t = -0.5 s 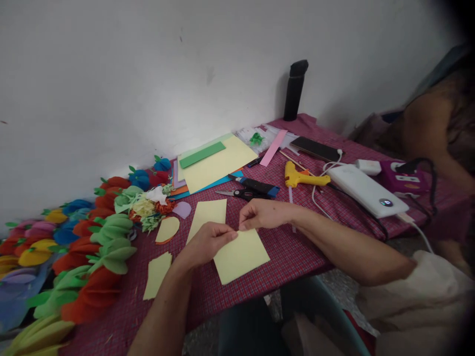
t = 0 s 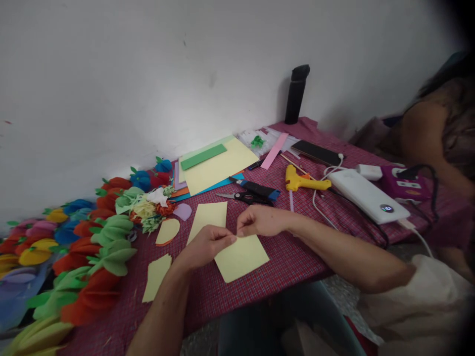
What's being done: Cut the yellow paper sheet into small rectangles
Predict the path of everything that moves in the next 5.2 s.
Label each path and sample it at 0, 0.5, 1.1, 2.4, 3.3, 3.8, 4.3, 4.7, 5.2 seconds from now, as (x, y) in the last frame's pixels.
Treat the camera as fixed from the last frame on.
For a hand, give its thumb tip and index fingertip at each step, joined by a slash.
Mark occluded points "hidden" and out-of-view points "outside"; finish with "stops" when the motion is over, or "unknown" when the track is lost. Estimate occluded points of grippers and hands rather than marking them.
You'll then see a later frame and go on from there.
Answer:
folded yellow paper sheet: (241, 257) (244, 254) (240, 258) (240, 259) (250, 278) (271, 334) (267, 332) (265, 282) (216, 257)
left hand: (236, 238)/(229, 252) (232, 230)/(233, 240) (236, 239)/(228, 253) (234, 240)/(232, 251) (247, 285)/(251, 273) (251, 290)/(251, 290) (259, 298)/(257, 314) (221, 258)/(223, 262) (215, 245)/(216, 229)
right hand: (240, 237)/(242, 239) (242, 233)/(245, 235) (239, 240)/(239, 240) (239, 239)/(241, 240) (268, 278)/(266, 275) (267, 301)/(268, 302) (273, 298)/(269, 298) (290, 258)/(290, 268) (248, 251)/(246, 260)

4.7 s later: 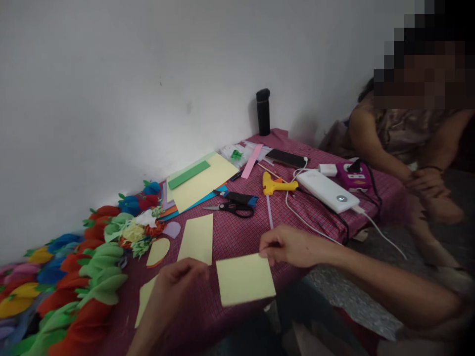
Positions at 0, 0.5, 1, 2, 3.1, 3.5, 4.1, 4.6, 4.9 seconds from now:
folded yellow paper sheet: (245, 280) (199, 264) (171, 222) (230, 263) (248, 295) (226, 270) (216, 262) (222, 271) (229, 274)
left hand: (205, 264)/(208, 269) (198, 254)/(201, 239) (185, 222)/(178, 212) (225, 245)/(227, 253) (230, 278)/(226, 299) (206, 274)/(209, 253) (210, 273)/(215, 267) (213, 265)/(220, 262) (214, 267)/(223, 265)
right hand: (264, 254)/(266, 263) (223, 253)/(224, 261) (239, 201)/(239, 189) (235, 249)/(240, 251) (249, 266)/(250, 268) (239, 249)/(242, 256) (234, 248)/(234, 255) (229, 254)/(229, 256) (226, 247)/(235, 252)

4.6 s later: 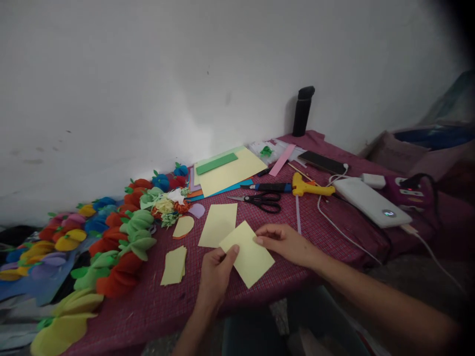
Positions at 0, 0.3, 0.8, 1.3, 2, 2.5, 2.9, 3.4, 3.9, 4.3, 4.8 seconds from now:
folded yellow paper sheet: (247, 254) (255, 258) (257, 266) (262, 268) (266, 259) (259, 265) (251, 264) (247, 243) (242, 237) (240, 239) (251, 268)
left hand: (239, 247)/(245, 246) (242, 248)/(249, 249) (232, 249)/(243, 246) (233, 247)/(244, 246) (257, 250)/(260, 251) (252, 252)/(256, 249) (244, 250)/(247, 247) (245, 251)/(249, 245) (239, 246)/(245, 242) (242, 250)/(246, 243) (242, 256)/(240, 246)
right hand: (257, 240)/(255, 243) (255, 233)/(262, 240) (257, 238)/(263, 246) (262, 241)/(269, 248) (275, 236)/(280, 246) (262, 240)/(271, 250) (255, 228)/(255, 239) (257, 242)/(272, 253) (259, 246)/(266, 258) (258, 250)/(263, 262) (251, 239)/(262, 248)

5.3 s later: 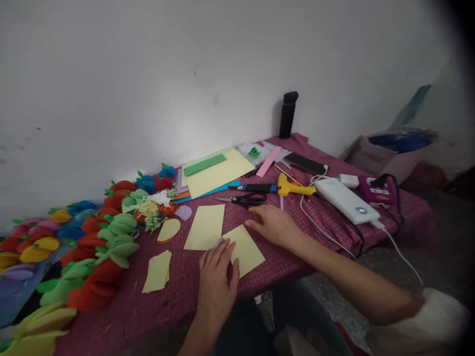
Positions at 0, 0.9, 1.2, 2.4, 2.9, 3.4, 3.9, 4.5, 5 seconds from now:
black and blue utility knife: (257, 188) (258, 162) (280, 152) (286, 311) (287, 304) (288, 297) (293, 284) (293, 279) (290, 269)
left hand: (236, 262)/(237, 244) (247, 275)/(249, 251) (247, 272)/(248, 255) (234, 274)/(247, 253) (233, 272)/(246, 251) (249, 253)/(253, 234) (271, 275)/(260, 237) stops
right hand: (251, 219)/(251, 211) (266, 169)/(260, 162) (291, 158)/(268, 155) (302, 337)/(278, 294) unknown

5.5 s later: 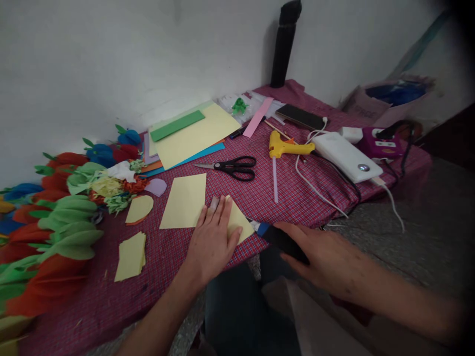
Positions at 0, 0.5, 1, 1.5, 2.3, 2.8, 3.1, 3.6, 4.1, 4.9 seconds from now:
folded yellow paper sheet: (232, 222) (232, 221) (245, 231) stops
black and blue utility knife: (276, 238) (274, 235) (293, 250) (280, 241) (273, 233) (274, 230) (270, 228) (268, 226) (271, 225) (273, 218)
left hand: (240, 228)/(233, 200) (240, 229)/(233, 201) (254, 235)/(249, 205) (257, 235)/(249, 205) unknown
right hand: (290, 253)/(275, 229) (290, 251)/(278, 231) (311, 270)/(297, 244) (299, 260)/(288, 240) (289, 250)/(282, 230) (288, 246)/(284, 228) (288, 242)/(292, 235) (283, 241)/(287, 233) (286, 240)/(289, 231) (286, 232)/(292, 223)

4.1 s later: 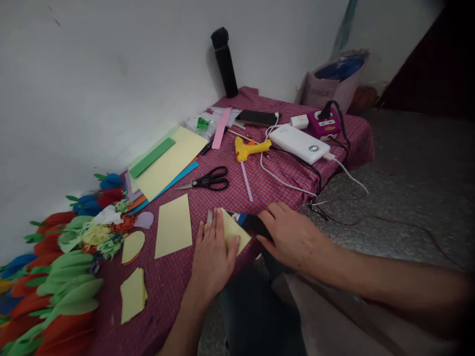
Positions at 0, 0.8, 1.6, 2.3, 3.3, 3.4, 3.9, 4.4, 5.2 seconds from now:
folded yellow paper sheet: (227, 235) (228, 234) (223, 240) (218, 237) (163, 203) (168, 205) (170, 209) (169, 212) (170, 208)
black and blue utility knife: (252, 224) (251, 217) (219, 167) stops
left hand: (236, 238)/(224, 211) (237, 239)/(225, 211) (238, 272)/(229, 242) (222, 265)/(218, 240) (168, 206)/(173, 200) (170, 208)/(176, 203) (164, 214)/(167, 201) (172, 210)/(170, 198) (160, 208)/(165, 200)
right hand: (261, 234)/(263, 226) (258, 228)/(263, 218) (214, 174)/(220, 162) (208, 215)/(213, 214) (177, 195)/(183, 199) (176, 196)/(181, 199) (185, 195)/(179, 200) (189, 197)/(175, 205) (183, 200)/(192, 206)

